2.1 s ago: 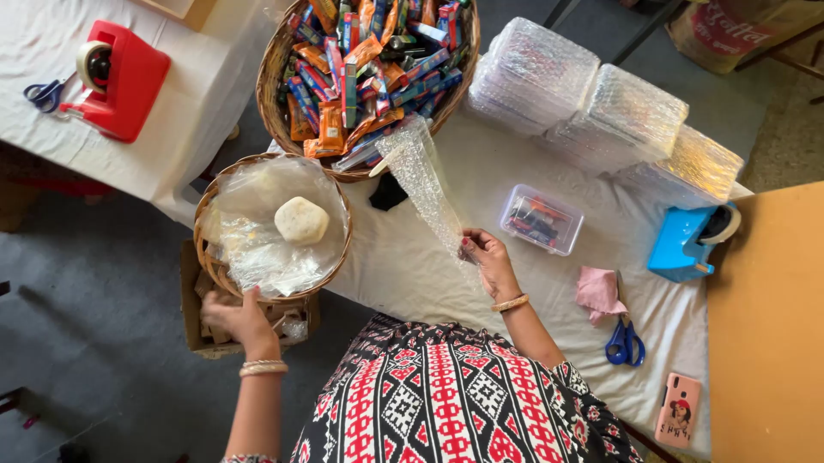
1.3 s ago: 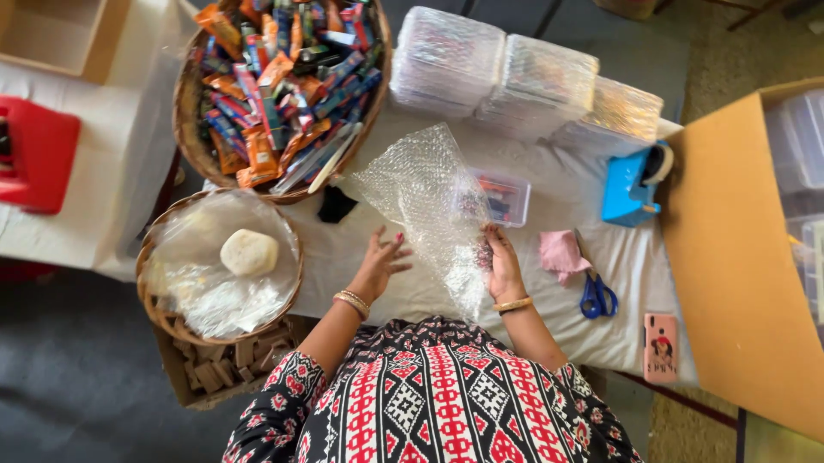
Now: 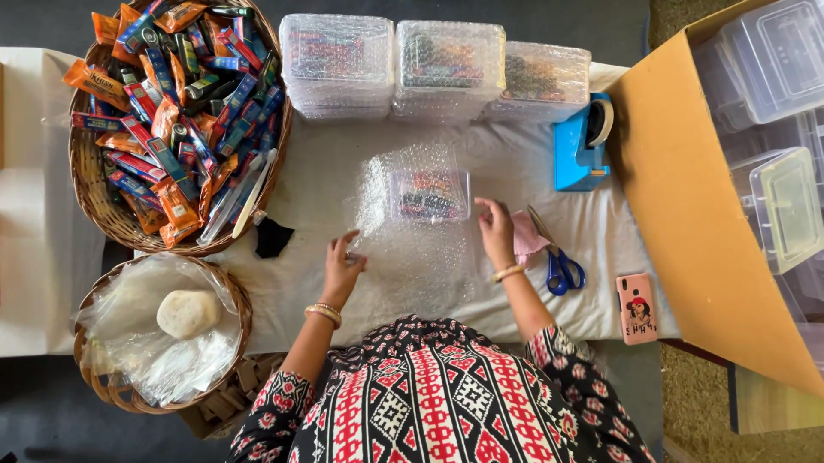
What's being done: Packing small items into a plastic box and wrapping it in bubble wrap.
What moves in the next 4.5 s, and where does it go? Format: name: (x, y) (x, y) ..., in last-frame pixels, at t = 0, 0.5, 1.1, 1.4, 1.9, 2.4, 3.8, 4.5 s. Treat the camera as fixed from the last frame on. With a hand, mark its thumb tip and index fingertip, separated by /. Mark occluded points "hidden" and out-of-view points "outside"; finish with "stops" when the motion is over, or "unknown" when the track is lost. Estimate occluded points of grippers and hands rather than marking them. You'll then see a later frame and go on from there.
small clear plastic box of toiletries: (429, 195) (426, 192) (498, 177) stops
blue-handled scissors: (556, 257) (556, 257) (556, 257) (556, 257) (556, 257) (556, 257) (472, 322) (470, 323)
left hand: (363, 258)/(354, 231) (385, 252)/(388, 224) (401, 267)/(397, 220) (400, 268)/(396, 222) (400, 264)/(397, 218) (398, 252)/(398, 217) (438, 287)/(454, 262) (438, 280)/(443, 267)
right hand: (479, 217)/(478, 199) (451, 223)/(444, 163) (423, 226)/(417, 214) (427, 226)/(432, 223) (603, 316)/(603, 318) (652, 393)/(659, 390) (480, 352)/(481, 334) (471, 350)/(468, 333)

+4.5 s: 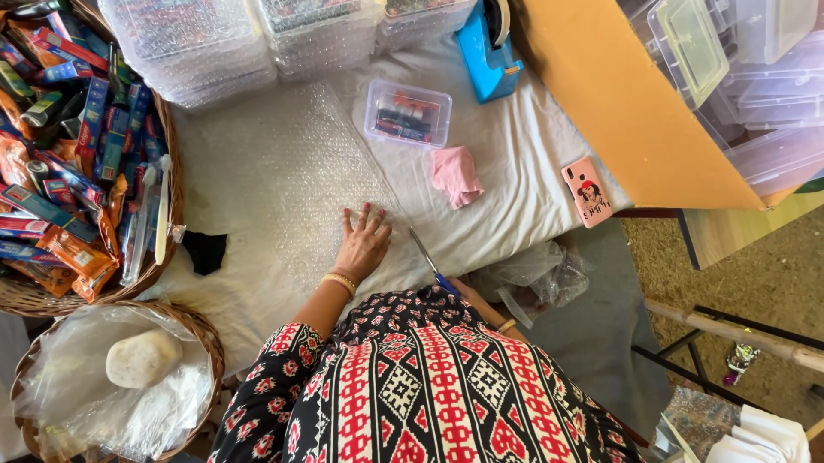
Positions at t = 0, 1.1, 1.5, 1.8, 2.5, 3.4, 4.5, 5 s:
blue-handled scissors: (435, 270) (430, 266) (429, 268) (430, 267) (427, 258) (423, 248) (414, 229) (409, 221)
right hand: (444, 296)/(437, 280) (436, 289)/(429, 278) (433, 292)/(430, 281) (436, 284)/(429, 280) (429, 273)/(430, 273) (425, 263)/(425, 263) (414, 240)/(416, 244) (411, 231)/(412, 235)

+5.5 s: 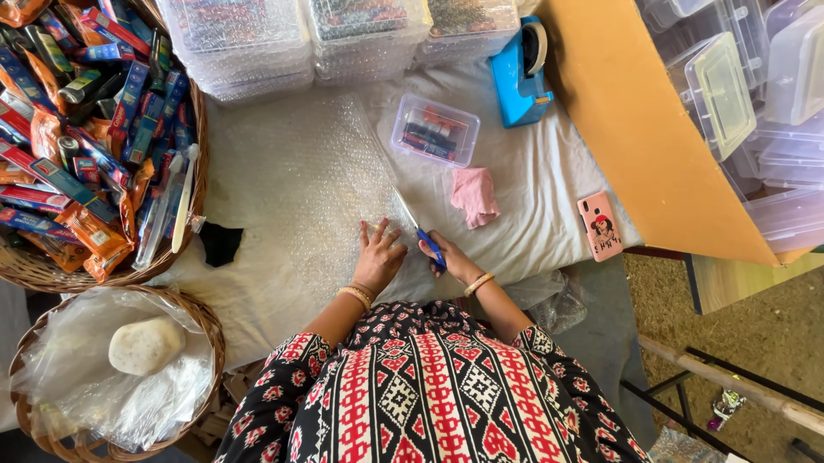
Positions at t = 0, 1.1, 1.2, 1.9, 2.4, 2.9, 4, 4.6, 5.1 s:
blue-handled scissors: (420, 233) (411, 218) (409, 216) (398, 200) (394, 190) (390, 179) (379, 157) (375, 152) (374, 148)
left hand: (402, 256)/(404, 251) (375, 211)/(360, 176) stops
right hand: (420, 244)/(420, 245) (413, 230)/(414, 232) (411, 228)/(410, 227) (401, 214)/(401, 215) (402, 203)/(397, 204) (395, 195)/(392, 194) (380, 167)/(382, 174) (377, 165)/(381, 170) (374, 162)/(380, 166)

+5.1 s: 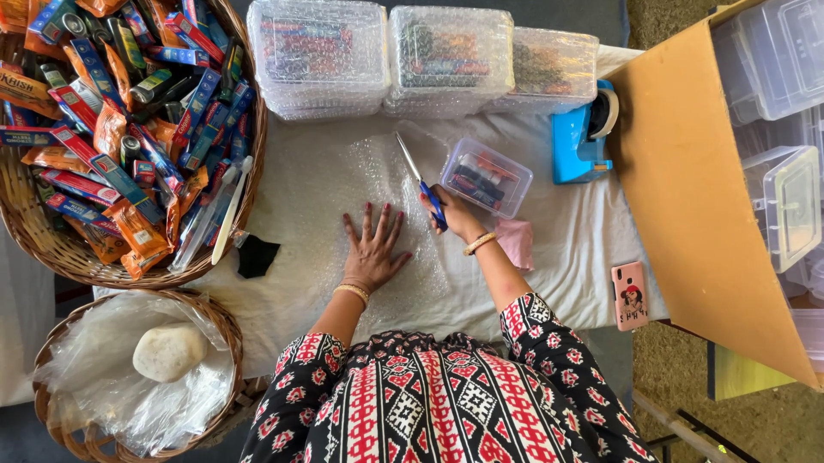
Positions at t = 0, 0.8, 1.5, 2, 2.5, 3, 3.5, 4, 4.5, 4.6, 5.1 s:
bubble wrap sheet: (381, 230) (381, 229) (383, 228) (397, 236) stops
blue-handled scissors: (424, 186) (420, 183) (423, 182) (487, 222) (568, 238) (565, 253) (565, 253) (565, 253) (565, 253) (565, 253) (571, 256)
thin strip of clear plastic wrap: (429, 136) (429, 136) (429, 136) (429, 136) (429, 136) (496, 178) (666, 379) (632, 389) (630, 382) (644, 374) hidden
left hand: (411, 254)/(400, 213) (412, 253)/(400, 212) (412, 252)/(399, 211) (410, 251)/(398, 211) (398, 251)/(389, 214) (376, 305)/(367, 267) (367, 307)/(364, 266) (372, 296)/(378, 259) (373, 300)/(379, 264) (374, 301)/(377, 265) (368, 295)/(371, 260)
right hand: (420, 199)/(424, 202) (416, 196)/(421, 200) (418, 192)/(420, 195) (483, 227)/(495, 208) (559, 253)/(567, 239) (434, 172)/(438, 170) (562, 289)/(561, 286) (602, 391)/(611, 388) (578, 366)/(593, 368) (572, 351)/(584, 350) (556, 286)/(565, 283)

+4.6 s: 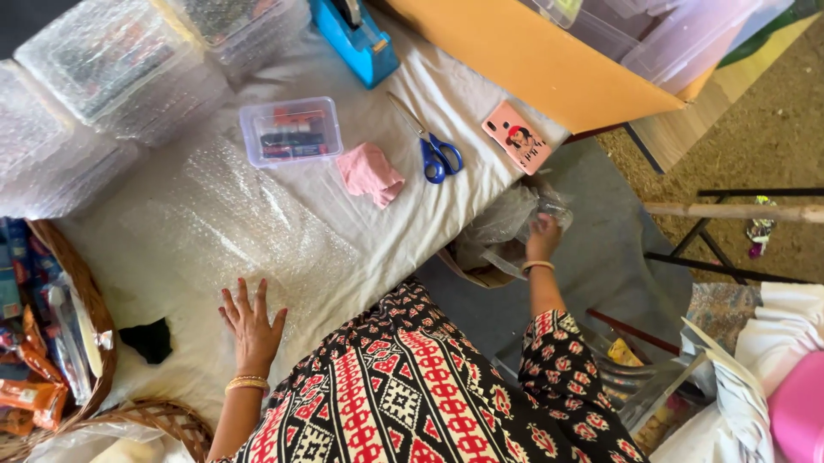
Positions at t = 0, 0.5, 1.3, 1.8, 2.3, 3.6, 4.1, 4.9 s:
small clear plastic box of toiletries: (291, 131) (291, 131) (306, 133) (249, 193) (233, 246) (232, 256) (223, 255) (223, 255)
left hand: (286, 311)/(263, 281) (281, 309)/(256, 279) (294, 325)/(270, 293) (222, 288)/(229, 271) (218, 285)/(210, 284) (232, 285)/(214, 279) (286, 336)/(264, 320) (190, 280)/(179, 275)
right hand: (530, 221)/(540, 213) (425, 184)/(433, 175) (330, 136)/(347, 97) (289, 181)/(280, 141) (287, 232)/(256, 220) (291, 256)/(270, 209) (319, 280)/(310, 255) (280, 207)/(271, 197)

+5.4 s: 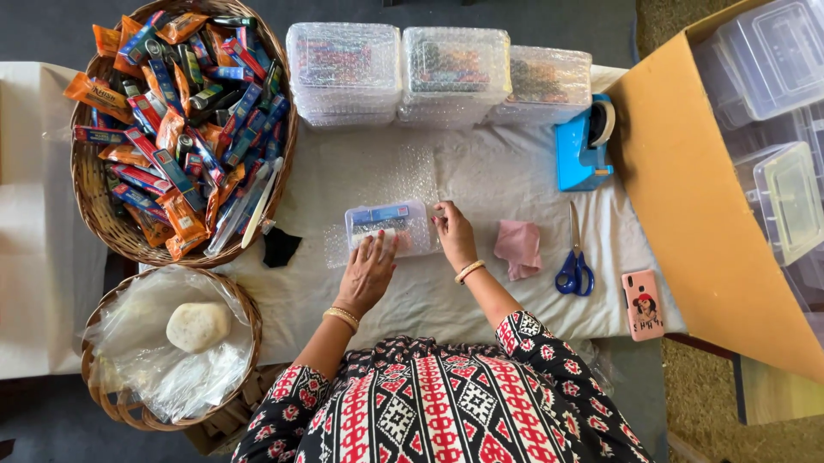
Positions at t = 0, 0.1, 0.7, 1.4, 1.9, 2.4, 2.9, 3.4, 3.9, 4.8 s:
left hand: (392, 266)/(393, 238) (391, 266)/(393, 238) (391, 268)/(395, 238) (384, 266)/(391, 240) (376, 266)/(388, 242) (377, 254)/(390, 230) (377, 252)/(390, 230) (376, 252)/(392, 229) stops
right hand: (434, 217)/(438, 206) (434, 214)/(439, 203) (387, 166)/(382, 137) (401, 242)/(390, 232) (406, 253)/(392, 230) (411, 242)/(415, 232) (433, 215)/(441, 215) (441, 224)/(435, 211) (413, 249)/(402, 234) (412, 248)/(404, 233)

